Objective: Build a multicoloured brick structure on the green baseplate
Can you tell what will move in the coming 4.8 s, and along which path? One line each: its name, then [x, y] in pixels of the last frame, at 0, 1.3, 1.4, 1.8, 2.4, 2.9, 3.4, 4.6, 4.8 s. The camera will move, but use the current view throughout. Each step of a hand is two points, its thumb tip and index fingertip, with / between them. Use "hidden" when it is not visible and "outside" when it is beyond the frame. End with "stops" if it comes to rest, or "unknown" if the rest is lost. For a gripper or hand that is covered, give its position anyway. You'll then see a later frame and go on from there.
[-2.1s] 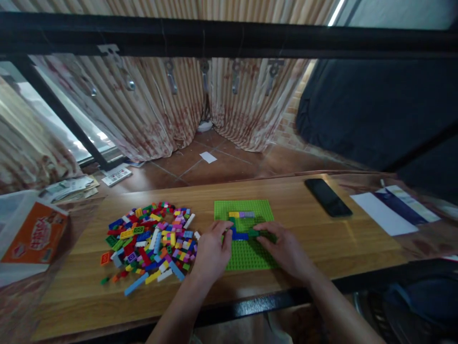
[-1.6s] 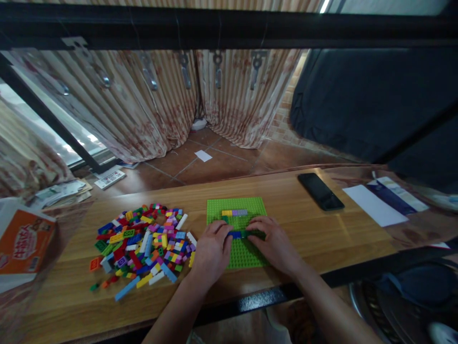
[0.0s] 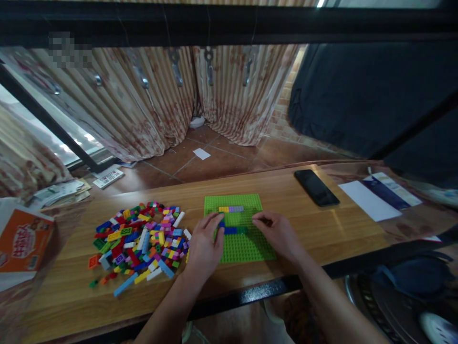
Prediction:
dark green brick: hidden hidden hidden hidden [91, 245] [80, 243] [219, 220] [243, 217] [243, 216]
left hand: [221, 228]/[224, 216] [230, 239]/[231, 230] [224, 235]/[225, 225] [138, 224]/[146, 208] [94, 257]/[96, 241] [87, 245]/[86, 239] [219, 231]/[219, 215] [219, 234]/[221, 220] [219, 234]/[222, 220]
right hand: [254, 220]/[250, 222] [251, 222]/[248, 224] [252, 220]/[250, 221] [251, 220]/[253, 219] [248, 217]/[251, 214] [248, 214]/[249, 213] [228, 218]/[226, 214] [242, 216]/[244, 214] [241, 215]/[243, 214]

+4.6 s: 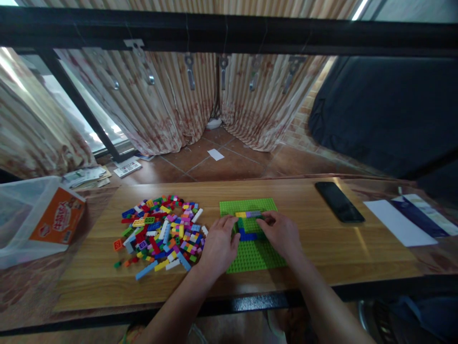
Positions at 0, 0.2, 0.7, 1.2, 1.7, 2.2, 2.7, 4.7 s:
left hand: [236, 234]/[239, 221] [236, 235]/[240, 221] [237, 236]/[240, 221] [237, 237]/[241, 222] [237, 237]/[241, 223] [239, 235]/[242, 222] [241, 237]/[242, 225] [125, 254]/[133, 241]

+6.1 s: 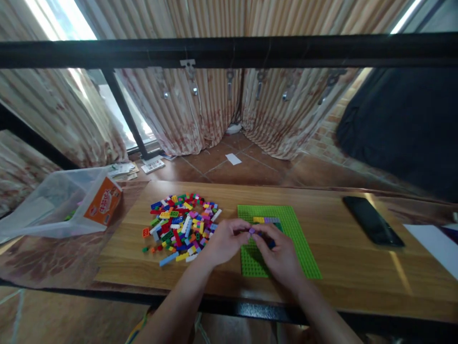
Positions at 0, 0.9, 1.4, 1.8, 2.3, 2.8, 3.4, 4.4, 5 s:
small purple brick: [252, 230] [252, 231] [252, 232] [254, 233] [252, 233] [290, 227] [284, 235] stops
right hand: [254, 235]/[249, 231] [254, 237]/[248, 228] [254, 237]/[248, 231] [254, 238]/[248, 231] [252, 237]/[247, 233] [291, 230]/[288, 227] [286, 238]/[281, 235] [283, 234]/[280, 236] [284, 233]/[284, 236]

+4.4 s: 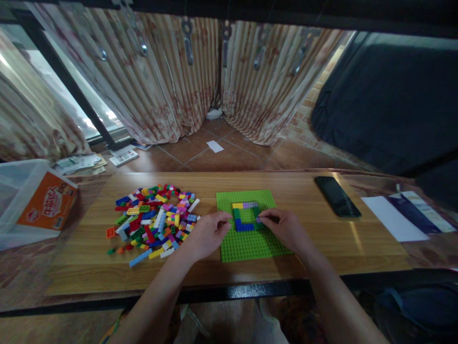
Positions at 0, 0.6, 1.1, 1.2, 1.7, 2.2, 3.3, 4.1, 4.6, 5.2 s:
right hand: [260, 218]/[258, 220] [261, 217]/[261, 220] [261, 218]/[261, 221] [261, 218]/[261, 221] [262, 215]/[261, 218] [256, 214]/[261, 220] [259, 211]/[259, 221] [261, 209]/[257, 208] [259, 211]/[255, 209] [257, 211]/[253, 210]

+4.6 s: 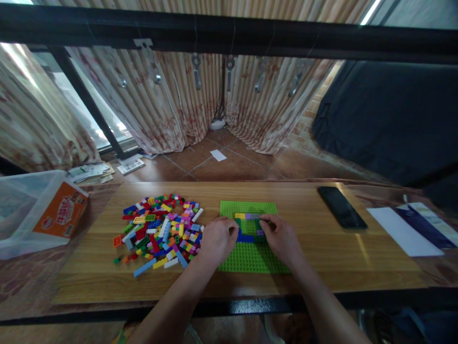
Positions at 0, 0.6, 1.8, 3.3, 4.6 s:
left hand: [235, 229]/[239, 234] [235, 229]/[238, 234] [236, 237]/[240, 241] [235, 238]/[240, 231] [231, 231]/[239, 223]
right hand: [263, 222]/[258, 220] [261, 222]/[257, 221] [242, 240]/[238, 235] [241, 240]/[238, 231] [271, 216]/[266, 212]

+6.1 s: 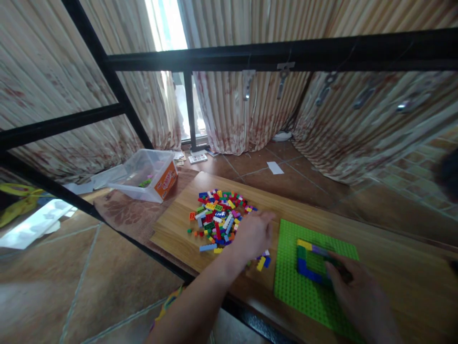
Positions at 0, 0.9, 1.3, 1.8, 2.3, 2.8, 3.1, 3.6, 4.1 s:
dark blue brick: hidden hidden [256, 217] [302, 260] [341, 254] [323, 256] [325, 254] [319, 254] [320, 254]
left hand: [268, 226]/[275, 219] [220, 217]/[225, 214] [258, 225]/[261, 225] [305, 274]/[309, 268] [295, 254]/[301, 252] [295, 257]/[301, 254] stops
right hand: [328, 264]/[327, 257] [328, 263]/[326, 256] [333, 261]/[331, 254] [311, 271]/[303, 257] [341, 262]/[340, 255] [323, 263]/[324, 259] [329, 262]/[326, 256] [329, 260]/[324, 255] [318, 253]/[325, 245]

